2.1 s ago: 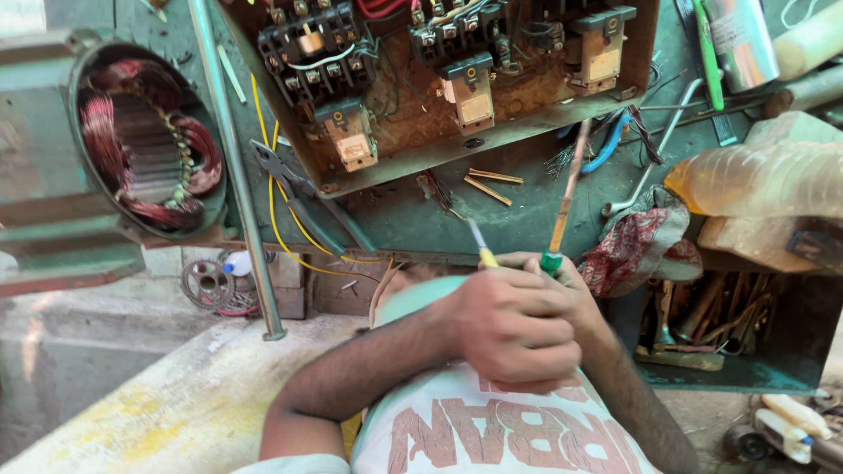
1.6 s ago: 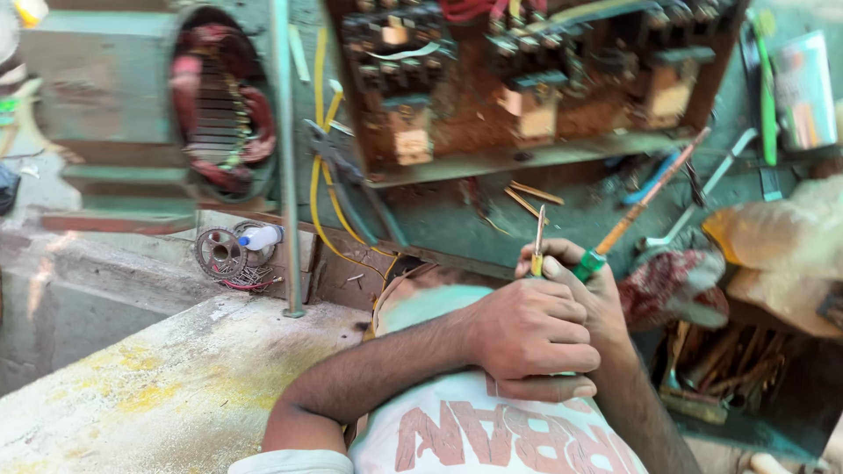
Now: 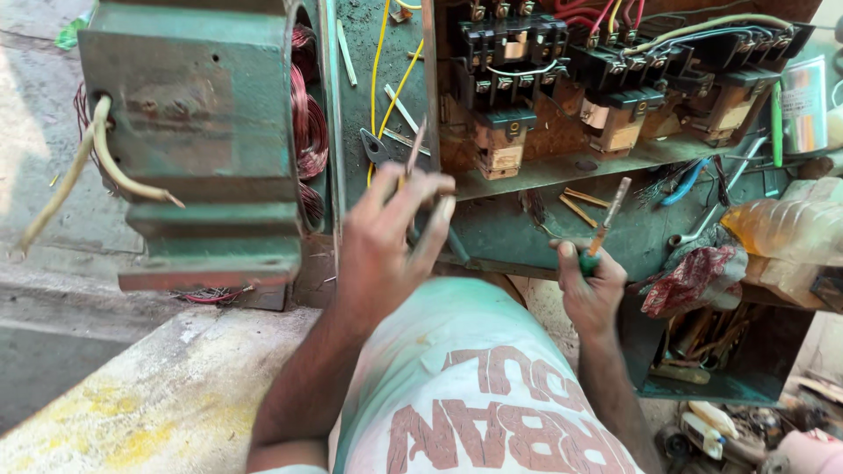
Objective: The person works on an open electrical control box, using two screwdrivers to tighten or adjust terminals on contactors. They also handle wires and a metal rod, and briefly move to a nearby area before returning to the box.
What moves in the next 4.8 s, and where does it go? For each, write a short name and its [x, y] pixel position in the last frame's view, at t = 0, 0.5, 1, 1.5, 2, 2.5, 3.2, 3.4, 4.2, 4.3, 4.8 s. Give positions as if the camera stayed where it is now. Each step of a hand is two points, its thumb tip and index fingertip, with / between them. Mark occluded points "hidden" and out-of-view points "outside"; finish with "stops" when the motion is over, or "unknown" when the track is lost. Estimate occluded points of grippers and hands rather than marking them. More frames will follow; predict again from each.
large green-handled screwdriver with tan sleeved shaft: [599, 234] [599, 238] [585, 217] [609, 181] [595, 187] [597, 188] [593, 194] [588, 193] [609, 186] [598, 185] [570, 186]
small green screwdriver with yellow collar: [406, 178] [409, 60] [391, 131] [415, 105] [420, 98] [424, 100] stops
left hand: [448, 203]/[446, 181] [466, 84]/[455, 55] [438, 142]/[403, 103] [456, 162]/[417, 101] [455, 186]/[437, 97] stops
right hand: [565, 246]/[557, 245] [563, 246]/[559, 247] [603, 254]/[594, 227] [621, 219]/[657, 200] [607, 227]/[623, 208] [590, 239]/[628, 201] [608, 247]/[628, 201] [602, 246]/[620, 196] [613, 222]/[636, 201] [602, 225]/[632, 194] [585, 244]/[603, 201]

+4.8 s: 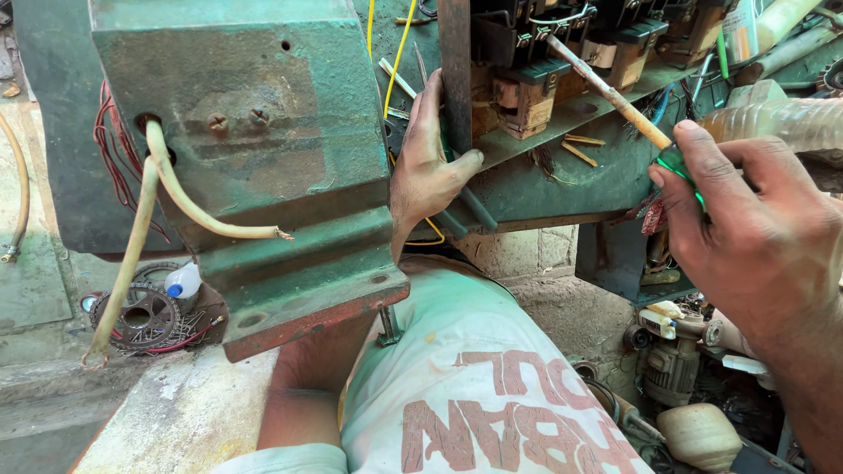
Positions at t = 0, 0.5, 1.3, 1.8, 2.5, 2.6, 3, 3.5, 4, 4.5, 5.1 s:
large green-handled screwdriver with tan sleeved shaft: [637, 121] [630, 131] [622, 129] [621, 128] [611, 133] [607, 132] [644, 119] [643, 80] [643, 74] [647, 68] [645, 65]
right hand: [657, 173]/[682, 128] [648, 185]/[678, 135] [644, 177]/[662, 136] [642, 181]/[659, 139] [638, 188]/[668, 145] [628, 185]/[660, 136] [665, 169]/[692, 132] [669, 129]/[703, 91] [681, 131]/[707, 89] [687, 126]/[713, 78] [697, 112]/[714, 56]

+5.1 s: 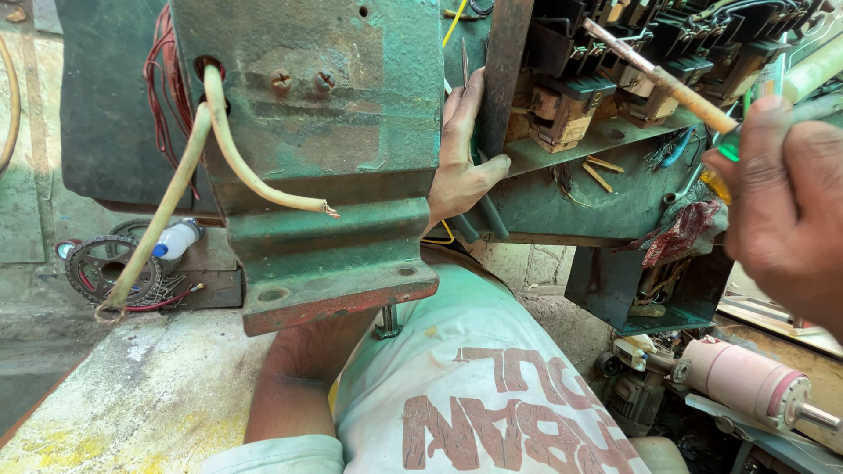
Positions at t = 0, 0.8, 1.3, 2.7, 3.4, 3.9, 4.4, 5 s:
large green-handled screwdriver with tan sleeved shaft: [689, 99] [716, 96] [744, 91] [747, 87] [769, 78] [762, 82] [749, 91] [715, 104]
right hand: [732, 153]/[761, 100] [753, 156]/[769, 133] [776, 144]/[798, 117] [801, 146]/[792, 104] [838, 104]/[811, 123] [792, 131]/[820, 89] [774, 147]/[805, 100] [734, 165]/[755, 111]

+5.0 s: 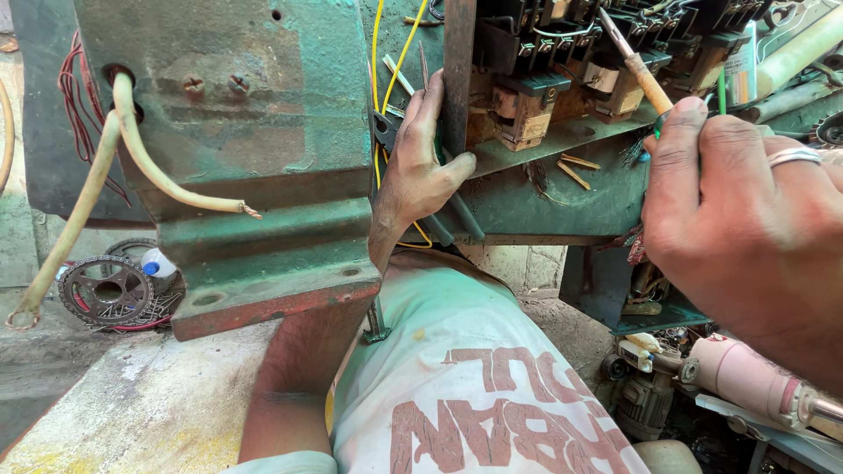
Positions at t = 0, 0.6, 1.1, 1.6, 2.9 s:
large green-handled screwdriver with tan sleeved shaft: [652, 90] [631, 97] [668, 86] [732, 65] [718, 74]
right hand: [676, 149]/[691, 94] [665, 140]/[671, 113] [684, 145]/[724, 107] [747, 99]/[748, 95] [756, 130]/[778, 94]

